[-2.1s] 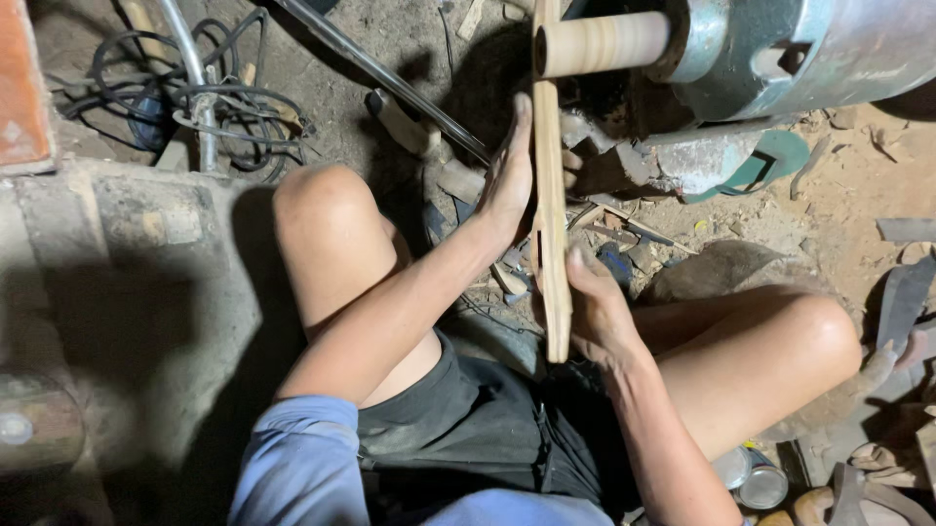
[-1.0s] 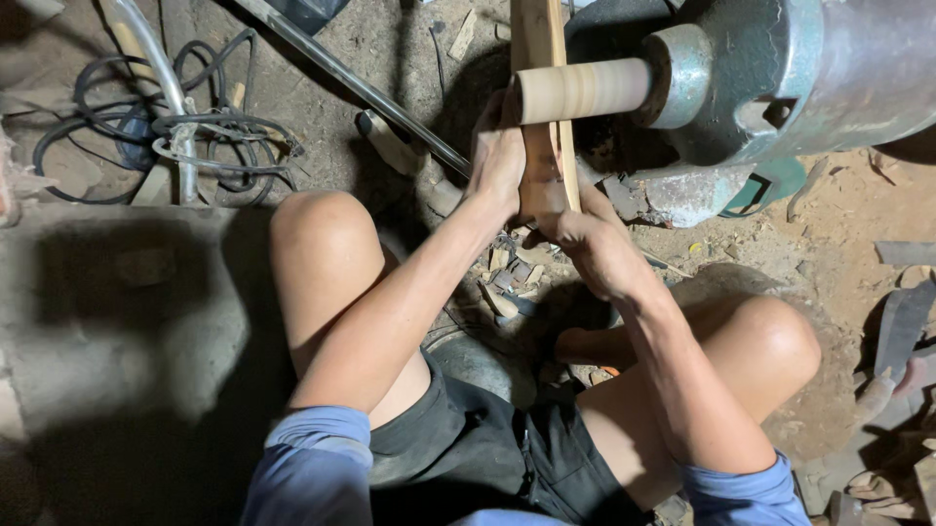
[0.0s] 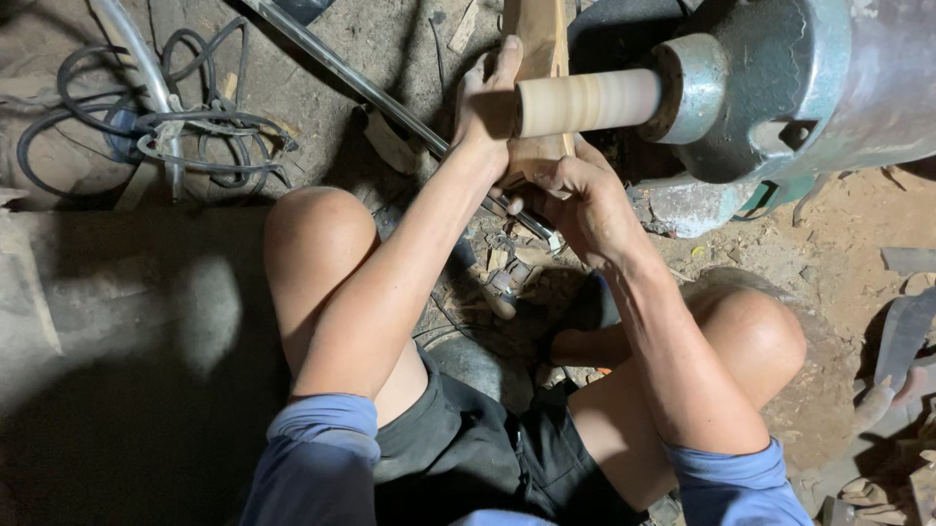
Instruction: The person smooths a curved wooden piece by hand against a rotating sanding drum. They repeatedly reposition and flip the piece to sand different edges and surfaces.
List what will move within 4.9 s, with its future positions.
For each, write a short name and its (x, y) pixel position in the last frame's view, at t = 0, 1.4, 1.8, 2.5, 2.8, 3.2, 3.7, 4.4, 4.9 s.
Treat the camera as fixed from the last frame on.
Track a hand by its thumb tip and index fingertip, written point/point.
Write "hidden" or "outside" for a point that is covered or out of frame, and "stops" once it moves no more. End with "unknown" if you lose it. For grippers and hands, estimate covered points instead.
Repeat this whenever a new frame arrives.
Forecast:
curved light wooden piece: (538, 58) (528, 57) (531, 69) (523, 48) (520, 64) (516, 64) (501, 33) (508, 70) (516, 31)
left hand: (509, 38)/(495, 52) (503, 68)/(515, 86) (502, 122)/(489, 112) (499, 47)/(496, 58) (490, 95)/(493, 79) (488, 107)/(496, 100) (481, 25)/(460, 20) (478, 102)/(476, 114) (499, 47)/(458, 60)
right hand: (553, 182)/(527, 137) (556, 217)/(526, 162) (558, 255)/(526, 195) (560, 206)/(525, 153) (552, 247)/(512, 187) (549, 243)/(513, 182) (548, 183)/(504, 126) (512, 270)/(507, 193) (501, 166)/(501, 155)

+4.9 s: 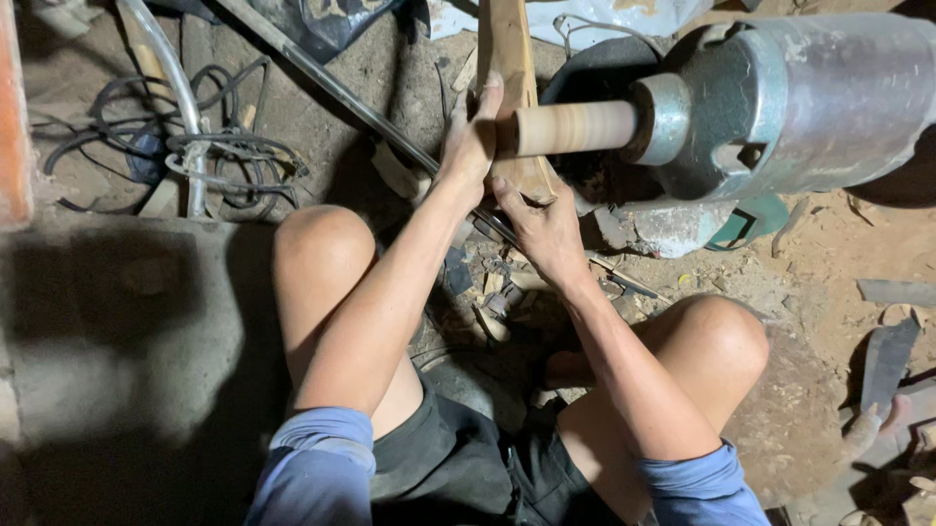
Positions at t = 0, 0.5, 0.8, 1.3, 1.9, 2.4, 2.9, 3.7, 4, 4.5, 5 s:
curved light wooden piece: (510, 67) (501, 54) (498, 56) (501, 68) (488, 67) (483, 69) (488, 64) (503, 89) (499, 86) (501, 97) (516, 105)
left hand: (496, 80)/(459, 93) (476, 50)/(459, 86) (474, 50)/(447, 84) (480, 67)/(462, 97) (473, 61)/(449, 72) (461, 58)/(452, 60) (469, 51)/(460, 56) (485, 92)/(454, 92) (481, 89)/(463, 93) (483, 103)/(458, 103) (495, 106)/(521, 132)
right hand: (496, 183)/(497, 174) (490, 160)/(489, 167) (489, 162)/(490, 159) (489, 171)/(490, 173) (479, 165)/(473, 171) (473, 161)/(473, 185) (486, 162)/(486, 190) (501, 203)/(494, 197) (492, 188)/(483, 183) (495, 206)/(490, 196) (500, 230)/(505, 220)

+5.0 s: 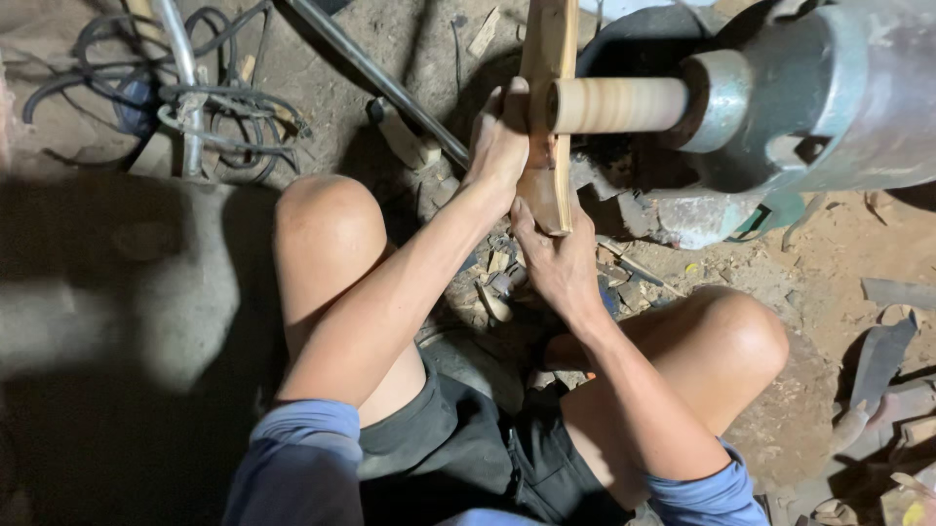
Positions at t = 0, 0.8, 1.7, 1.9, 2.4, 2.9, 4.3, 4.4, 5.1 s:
curved light wooden piece: (547, 76) (566, 83) (539, 52) (538, 45) (546, 37) (561, 39) (570, 41) (572, 47) (569, 142)
left hand: (522, 76)/(544, 107) (535, 87)/(557, 113) (511, 19)/(526, 32) (516, 7)/(534, 28) (516, 7)/(550, 28) (521, 14)/(568, 34) (527, 25)/(578, 37) (528, 42)/(582, 55) (526, 149)/(584, 168)
right hand: (520, 212)/(526, 203) (536, 219)/(551, 190) (550, 162)/(546, 144) (543, 150)/(545, 150) (561, 141)/(557, 130) (573, 157)/(569, 121) (572, 174)/(587, 126) (571, 187)/(594, 128) (572, 281)/(599, 219)

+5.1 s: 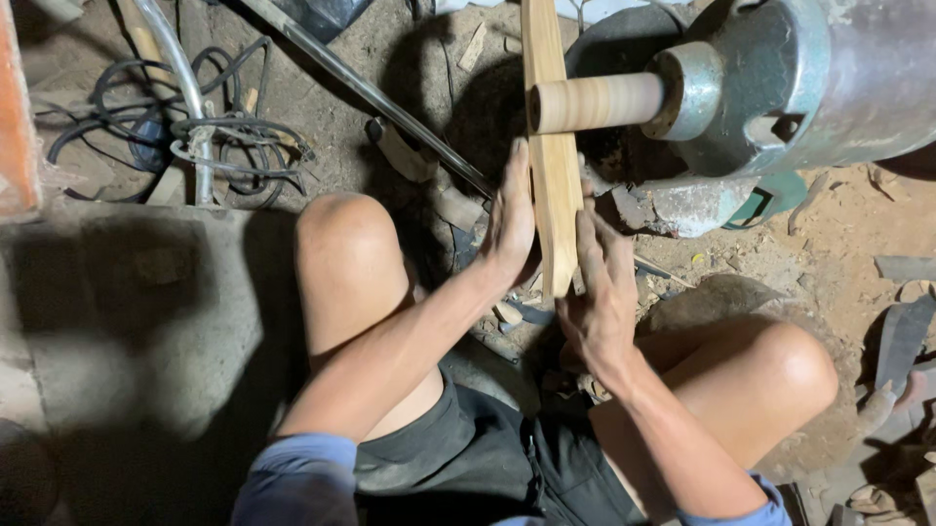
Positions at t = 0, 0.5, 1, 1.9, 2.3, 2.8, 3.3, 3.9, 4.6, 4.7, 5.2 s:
curved light wooden piece: (553, 137) (544, 40) (552, 45) (564, 177) (540, 71) (528, 29) (542, 70) (520, 35) (536, 93) (527, 109) (521, 75)
left hand: (512, 148)/(572, 162) (503, 33)/(564, 43) (511, 37)/(573, 48) (522, 204)/(585, 213) (511, 80)/(551, 112) (501, 24)/(534, 43) (523, 70)/(503, 72) (506, 10)/(462, 22) (516, 90)/(539, 114) (497, 89)/(534, 127) (489, 34)/(539, 47)
right hand: (570, 271)/(587, 207) (569, 153)/(578, 130) (576, 150)/(589, 122) (570, 306)/(587, 268) (559, 205)/(563, 167) (544, 138)/(549, 144) (539, 205)/(547, 180) (504, 141)/(509, 138) (535, 237)/(539, 205) (538, 247)/(537, 223) (572, 150)/(542, 164)

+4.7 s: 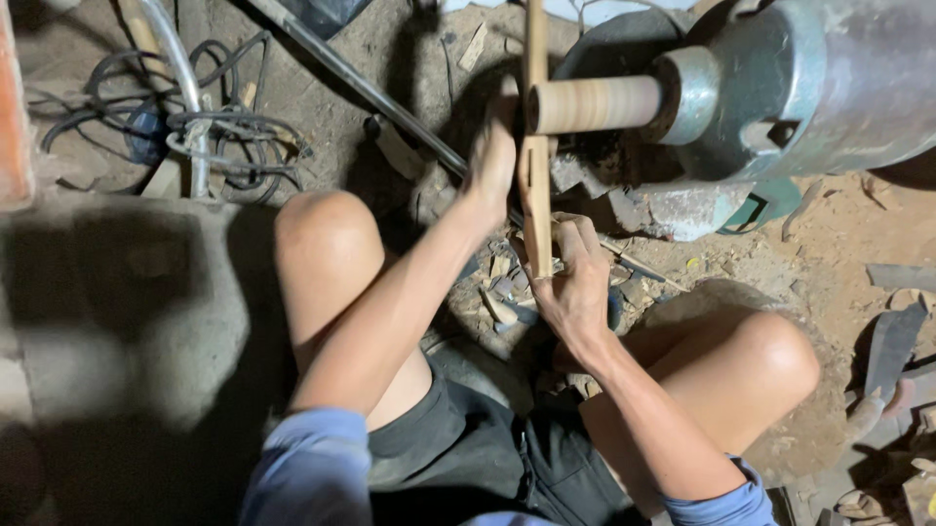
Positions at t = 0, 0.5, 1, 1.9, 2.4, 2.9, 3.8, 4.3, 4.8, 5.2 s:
curved light wooden piece: (535, 114) (530, 80) (552, 79) (556, 202) (561, 218) (572, 81) (563, 263) (570, 311) (571, 190) (568, 203)
left hand: (506, 94)/(541, 132) (500, 38)/(549, 53) (528, 36)/(579, 58) (530, 180)/(581, 196) (543, 212)/(584, 206) (548, 56)/(584, 52) (554, 228)/(593, 233) (538, 218)/(609, 242) (542, 86)/(581, 106) (532, 107)/(587, 130)
right hand: (542, 252)/(541, 228) (579, 157)/(548, 169) (575, 150)/(549, 145) (576, 296)/(564, 274) (578, 328)/(575, 302) (596, 151)/(587, 145) (590, 371)/(573, 340) (602, 420)/(583, 384) (600, 288)/(591, 266) (598, 310)/(585, 283)

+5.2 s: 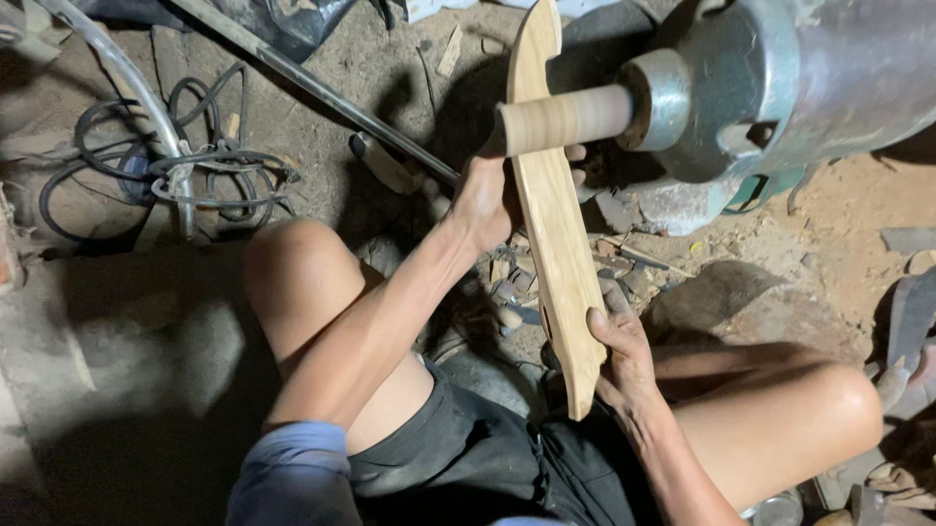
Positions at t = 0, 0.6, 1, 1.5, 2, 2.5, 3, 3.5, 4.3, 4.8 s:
curved light wooden piece: (551, 207) (561, 297) (579, 342) (607, 323) (592, 259) (579, 159) (585, 254) (582, 326) (553, 294) (539, 204)
left hand: (503, 115)/(564, 131) (513, 211)/(572, 222) (524, 261)/(584, 266) (558, 214)/(612, 235) (555, 139)/(600, 161) (541, 27)/(581, 20) (549, 164)/(595, 160) (542, 258)/(589, 248) (523, 183)/(552, 186) (510, 75)/(534, 87)
right hand: (592, 314)/(580, 285) (604, 399)/(587, 358) (635, 442)/(609, 403) (651, 422)/(623, 384) (633, 355)/(614, 329) (618, 243)/(599, 224) (628, 357)/(614, 328) (624, 427)/(603, 394) (557, 423)/(573, 333) (545, 313)/(563, 251)

